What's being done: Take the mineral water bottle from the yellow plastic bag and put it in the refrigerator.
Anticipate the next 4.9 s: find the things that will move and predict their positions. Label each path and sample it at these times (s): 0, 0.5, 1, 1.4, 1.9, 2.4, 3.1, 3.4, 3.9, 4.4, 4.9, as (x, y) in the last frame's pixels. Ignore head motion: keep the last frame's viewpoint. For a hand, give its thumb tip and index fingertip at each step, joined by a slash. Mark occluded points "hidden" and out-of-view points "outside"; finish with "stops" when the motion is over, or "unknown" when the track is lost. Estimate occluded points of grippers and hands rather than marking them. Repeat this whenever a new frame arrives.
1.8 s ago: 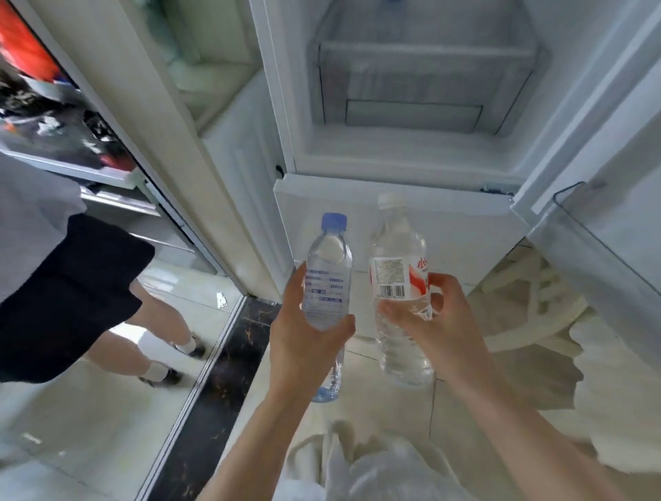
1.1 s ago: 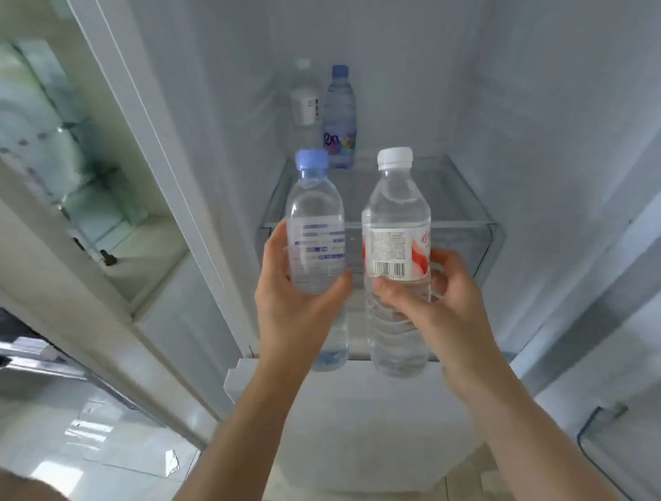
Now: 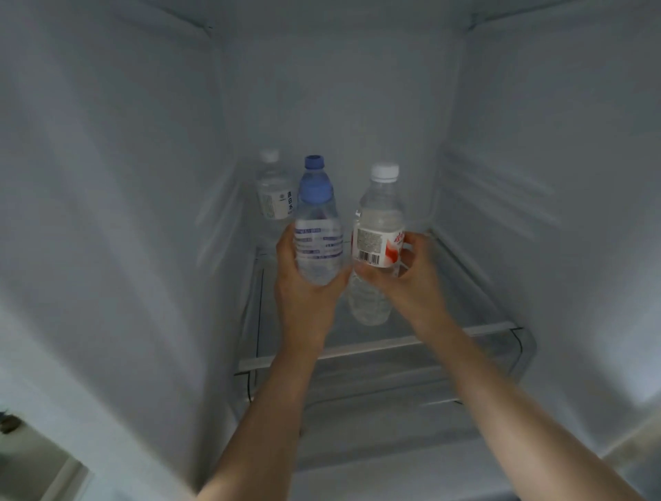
blue-capped water bottle with white label: (319, 251) (324, 249) (351, 210) (356, 199) (353, 196) (358, 204) (358, 204) (358, 204) hidden hidden hidden
white-capped water bottle with red and white label: (377, 248) (379, 254) (398, 216) (397, 200) (394, 199) (401, 202) (401, 202) (401, 202) hidden hidden hidden
left hand: (355, 263)/(301, 224) (355, 290)/(320, 250) (371, 248)/(344, 215) (372, 236)/(343, 207) (369, 233)/(338, 207) (358, 255)/(353, 243) (377, 500)/(384, 474) outside unknown
right hand: (352, 267)/(390, 234) (350, 297)/(385, 251) (376, 247)/(409, 217) (375, 228)/(407, 205) (381, 230)/(410, 203) (391, 238)/(416, 217) (438, 490)/(437, 459) outside unknown

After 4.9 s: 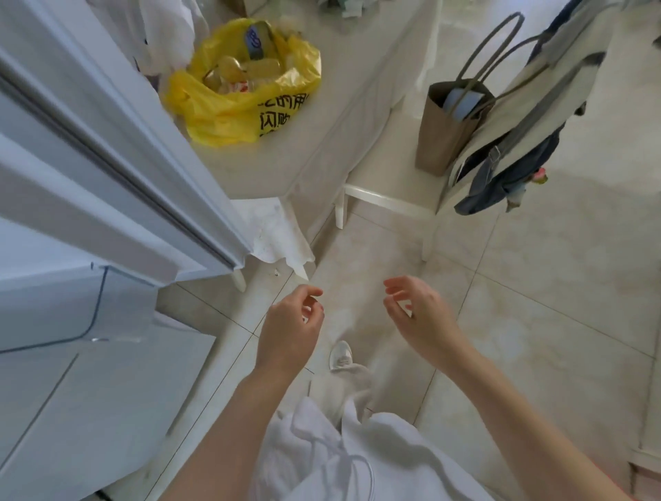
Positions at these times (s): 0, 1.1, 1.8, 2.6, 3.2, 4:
white-capped water bottle with red and white label: (233, 87) (233, 87) (233, 87) (252, 83) (249, 86) (255, 78)
white-capped water bottle with red and white label: (253, 70) (253, 70) (253, 70) (247, 70) (251, 66) (262, 55)
left hand: (315, 302)/(323, 294) (329, 110)/(327, 108) (248, 53)/(231, 70) (262, 71)/(220, 88) (271, 79)/(220, 85) (254, 61)/(225, 79)
right hand: (386, 298)/(383, 285) (359, 82)/(353, 79) (269, 41)/(263, 41) (266, 74)/(245, 62) (270, 73)/(250, 56) (268, 56)/(265, 57)

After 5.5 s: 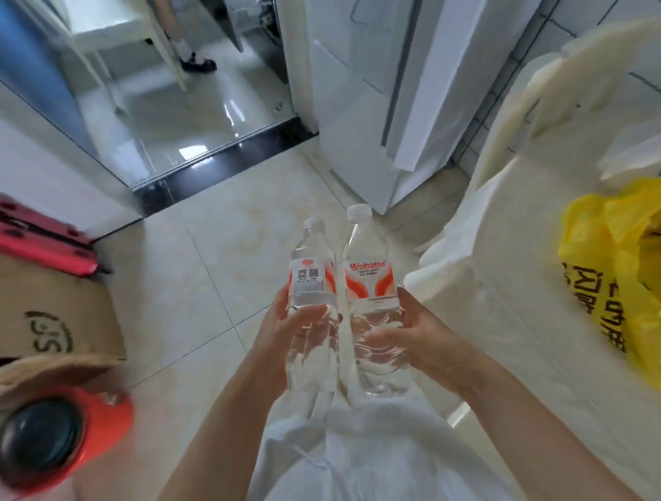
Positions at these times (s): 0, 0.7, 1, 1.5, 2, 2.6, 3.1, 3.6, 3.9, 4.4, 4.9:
white-capped water bottle with red and white label: (312, 305) (220, 188) (209, 144) (162, 44) outside outside outside outside outside outside outside
white-capped water bottle with red and white label: (373, 302) (282, 155) (260, 109) (220, 42) outside outside outside outside outside outside outside
left hand: (331, 312)/(320, 286) (237, 184)/(227, 189) (226, 148)/(221, 152) (182, 57)/(179, 58) (233, 6)/(235, 0) outside outside outside outside outside outside
right hand: (363, 345)/(362, 299) (278, 183)/(284, 172) (249, 134)/(265, 133) (211, 69)/(227, 66) (249, 20)/(273, 20) outside outside outside outside outside outside

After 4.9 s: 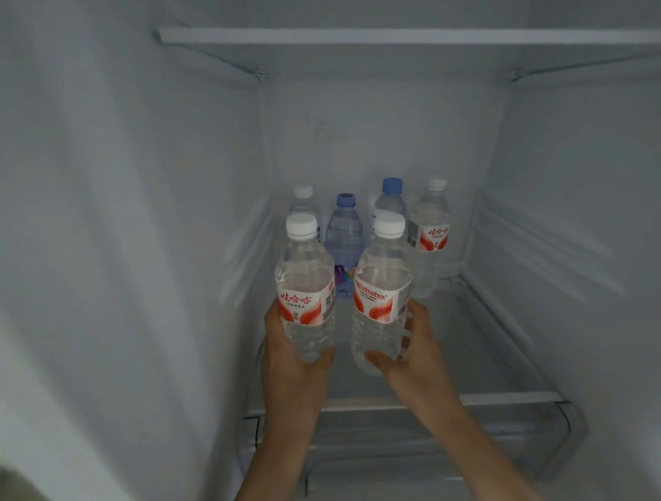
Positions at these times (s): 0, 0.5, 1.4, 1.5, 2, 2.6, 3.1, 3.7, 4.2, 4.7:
white-capped water bottle with red and white label: (306, 295) (300, 258) (298, 255) (299, 259) (299, 259) hidden hidden hidden hidden hidden
white-capped water bottle with red and white label: (382, 294) (353, 258) (347, 257) (348, 259) (348, 259) hidden hidden hidden hidden hidden
left hand: (337, 344)/(292, 293) (328, 292)/(286, 260) (306, 309)/(284, 280) (308, 319)/(286, 285) (340, 434)/(349, 420) outside unknown
right hand: (360, 352)/(389, 297) (334, 307)/(363, 269) (323, 302)/(362, 273) (325, 310)/(358, 284) (395, 453)/(408, 415) outside unknown

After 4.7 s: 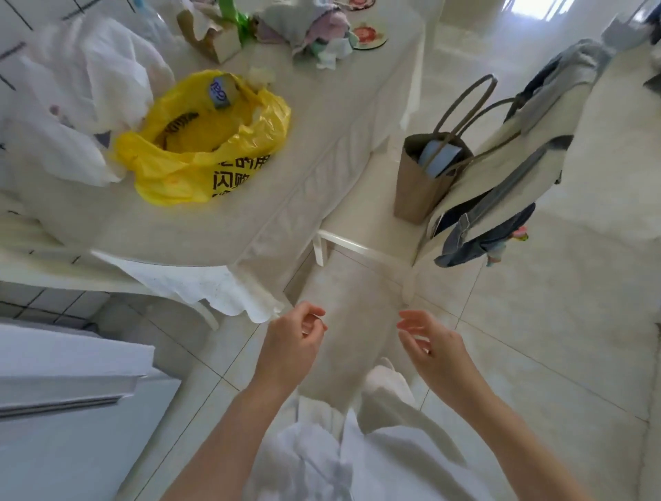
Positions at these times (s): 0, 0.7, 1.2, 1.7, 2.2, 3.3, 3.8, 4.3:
white-capped water bottle with red and white label: hidden hidden hidden hidden hidden (181, 168) (192, 144) (197, 154)
yellow plastic bag: (203, 139) (203, 139) (203, 139) (210, 123) (210, 132) (221, 131) stops
left hand: (317, 319)/(327, 315) (284, 223)/(288, 217) (209, 143)/(210, 144) (218, 131)/(213, 140) (188, 152)/(177, 159) (205, 155)/(161, 152) (216, 147)/(178, 125) (214, 152)/(175, 152)
right hand: (402, 333)/(396, 315) (338, 181)/(332, 178) (254, 123)/(250, 126) (233, 112)/(231, 117) (207, 128)/(204, 133) (214, 101)/(185, 81) (224, 100)/(208, 84) (226, 106)/(195, 82)

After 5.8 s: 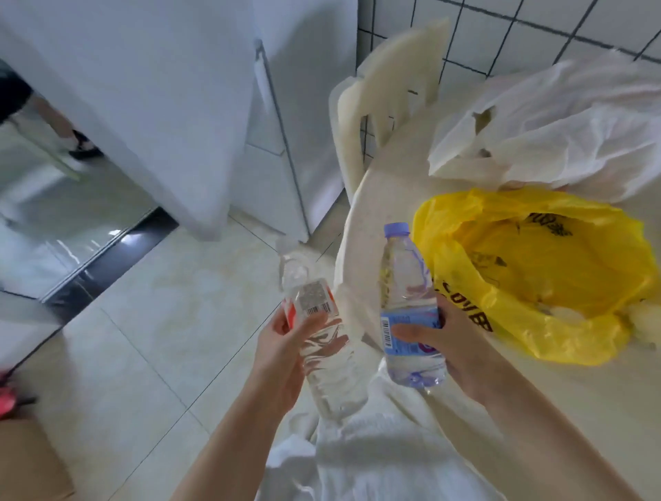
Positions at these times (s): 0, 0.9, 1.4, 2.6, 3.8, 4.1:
white-capped water bottle with red and white label: (318, 333) (10, 475) outside (27, 97) outside outside
blue-tinted Ganten water bottle: (410, 308) (59, 415) outside (40, 73) outside outside
left hand: (335, 323)/(322, 303) outside/(21, 433) outside (41, 96)/(34, 86) outside outside
right hand: (388, 340)/(395, 297) (60, 444)/(108, 393) outside/(43, 263) (47, 99)/(69, 89) outside outside

